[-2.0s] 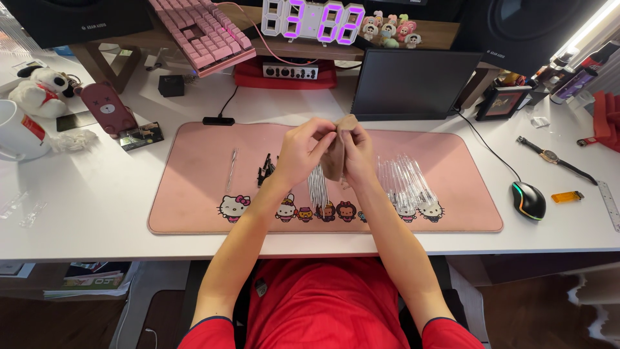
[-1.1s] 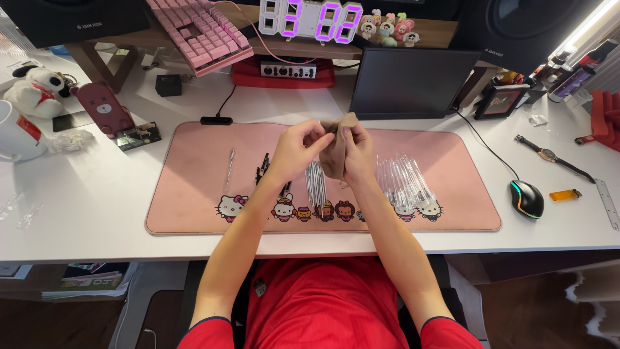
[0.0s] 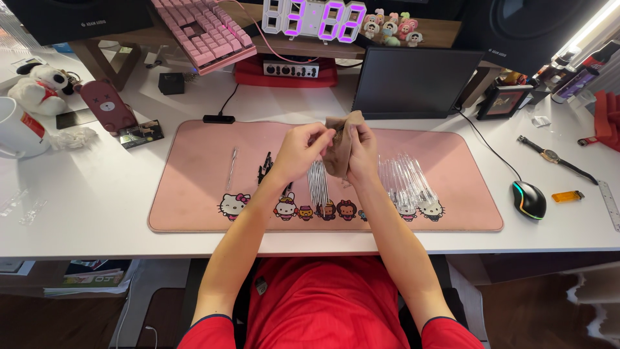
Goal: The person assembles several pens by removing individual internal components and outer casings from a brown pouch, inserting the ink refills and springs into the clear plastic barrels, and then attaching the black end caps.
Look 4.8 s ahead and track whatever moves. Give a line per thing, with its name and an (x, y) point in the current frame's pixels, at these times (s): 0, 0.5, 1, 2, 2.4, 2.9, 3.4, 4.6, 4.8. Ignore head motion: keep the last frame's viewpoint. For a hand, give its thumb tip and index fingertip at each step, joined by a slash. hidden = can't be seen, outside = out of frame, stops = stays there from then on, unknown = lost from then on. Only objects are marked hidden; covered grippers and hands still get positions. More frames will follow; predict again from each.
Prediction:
brown cloth pouch: (338, 147) (338, 147) (337, 146) (338, 147) (337, 149) (337, 147) (338, 147) (332, 158) (328, 160)
left hand: (333, 133)/(332, 147) (332, 131)/(331, 146) (335, 134)/(330, 139) (335, 131)/(326, 138) (335, 133)/(325, 141) (335, 134)/(327, 140) (336, 135)/(330, 139) (324, 120)/(324, 117) (325, 121)/(324, 118)
right hand: (348, 124)/(341, 123) (348, 123)/(340, 122) (350, 124)/(342, 124) (348, 125)/(344, 130) (347, 128)/(342, 132) (346, 126)/(341, 132) (343, 124)/(343, 135) (334, 125)/(319, 141) (324, 134)/(325, 148)

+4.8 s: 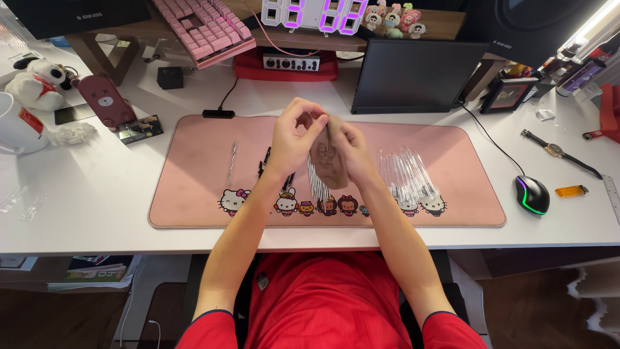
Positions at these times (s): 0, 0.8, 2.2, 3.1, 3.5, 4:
right hand: (325, 128)/(326, 142) (339, 122)/(333, 134) (337, 123)/(334, 125) (338, 125)/(339, 133) (342, 123)/(333, 122) (345, 122)/(339, 121)

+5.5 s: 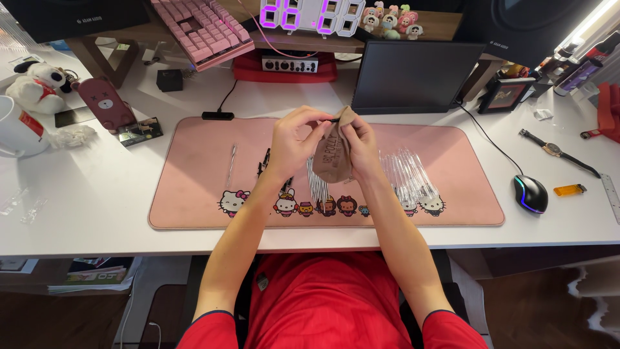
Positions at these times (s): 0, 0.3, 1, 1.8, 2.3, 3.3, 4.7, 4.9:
brown cloth pouch: (333, 149) (336, 147) (339, 141) (320, 87) (322, 112) stops
black pen plunger: (332, 120) (332, 120) (325, 111) (286, 90) (294, 100) (335, 142) (359, 126) (356, 129)
clear pen barrel: (232, 166) (232, 166) (232, 166) (232, 166) (232, 166) hidden (322, 157) (326, 161)
left hand: (329, 120)/(334, 118) (328, 120)/(332, 118) (313, 108)/(316, 105) (268, 90)/(273, 90) (281, 93)/(286, 86) (240, 138)/(231, 140) (329, 153)/(329, 153) (333, 160)/(334, 158)
right hand: (341, 120)/(339, 126) (343, 120)/(342, 126) (348, 116)/(344, 115) (324, 84)/(334, 71) (325, 121)/(329, 115) (339, 133)/(338, 127) (371, 118)/(369, 113) (368, 120)/(367, 114)

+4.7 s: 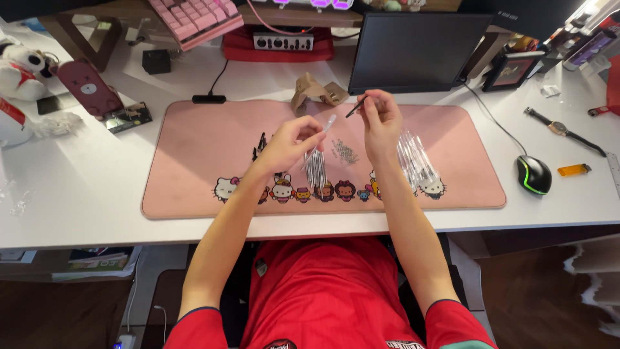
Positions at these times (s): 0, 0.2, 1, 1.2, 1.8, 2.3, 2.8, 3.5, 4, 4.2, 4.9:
black pen plunger: (356, 107) (353, 110) (354, 117) (354, 117) (352, 118) (349, 120) (344, 120) (339, 125) stops
right hand: (369, 98)/(367, 92) (366, 101)/(365, 94) (366, 102)/(362, 101) (365, 102)/(362, 101) (362, 102)/(360, 102) (358, 106)/(357, 103) (350, 110)/(350, 107) (347, 114)/(346, 112) (345, 116)/(343, 114) stops

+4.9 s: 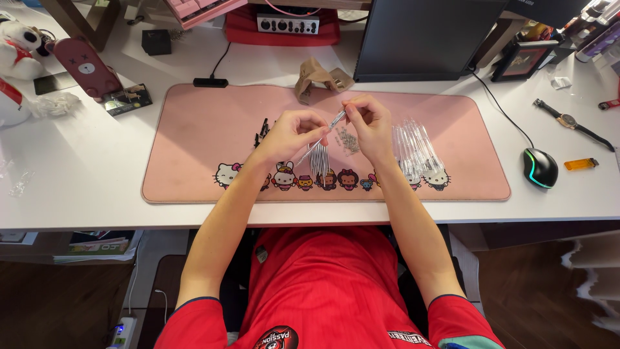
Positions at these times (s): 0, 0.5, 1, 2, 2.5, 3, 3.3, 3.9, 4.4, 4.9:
black pen plunger: (341, 114) (340, 115) (348, 100) (350, 93) (356, 101) (372, 100) (372, 102) (303, 152) (313, 108) (297, 91)
clear pen barrel: (322, 137) (321, 137) (332, 125) (333, 121) (336, 127) (339, 112) (342, 100) (327, 131) (344, 105) (327, 105)
left hand: (329, 131)/(331, 129) (329, 130)/(331, 128) (331, 125)/(336, 131) (329, 132)/(333, 129) (329, 137)/(335, 134) (290, 91)/(325, 114) (266, 81)/(318, 93) (329, 124)/(334, 139) (293, 92)/(324, 102) (281, 86)/(320, 89)
right hand: (349, 105)/(345, 105) (349, 106)/(344, 107) (350, 102)/(353, 84) (341, 109)/(352, 80) (342, 107)/(334, 122) (365, 96)/(355, 102) (367, 96)/(359, 98) (340, 114)/(327, 101) (365, 97)/(356, 101) (341, 112)/(336, 104)

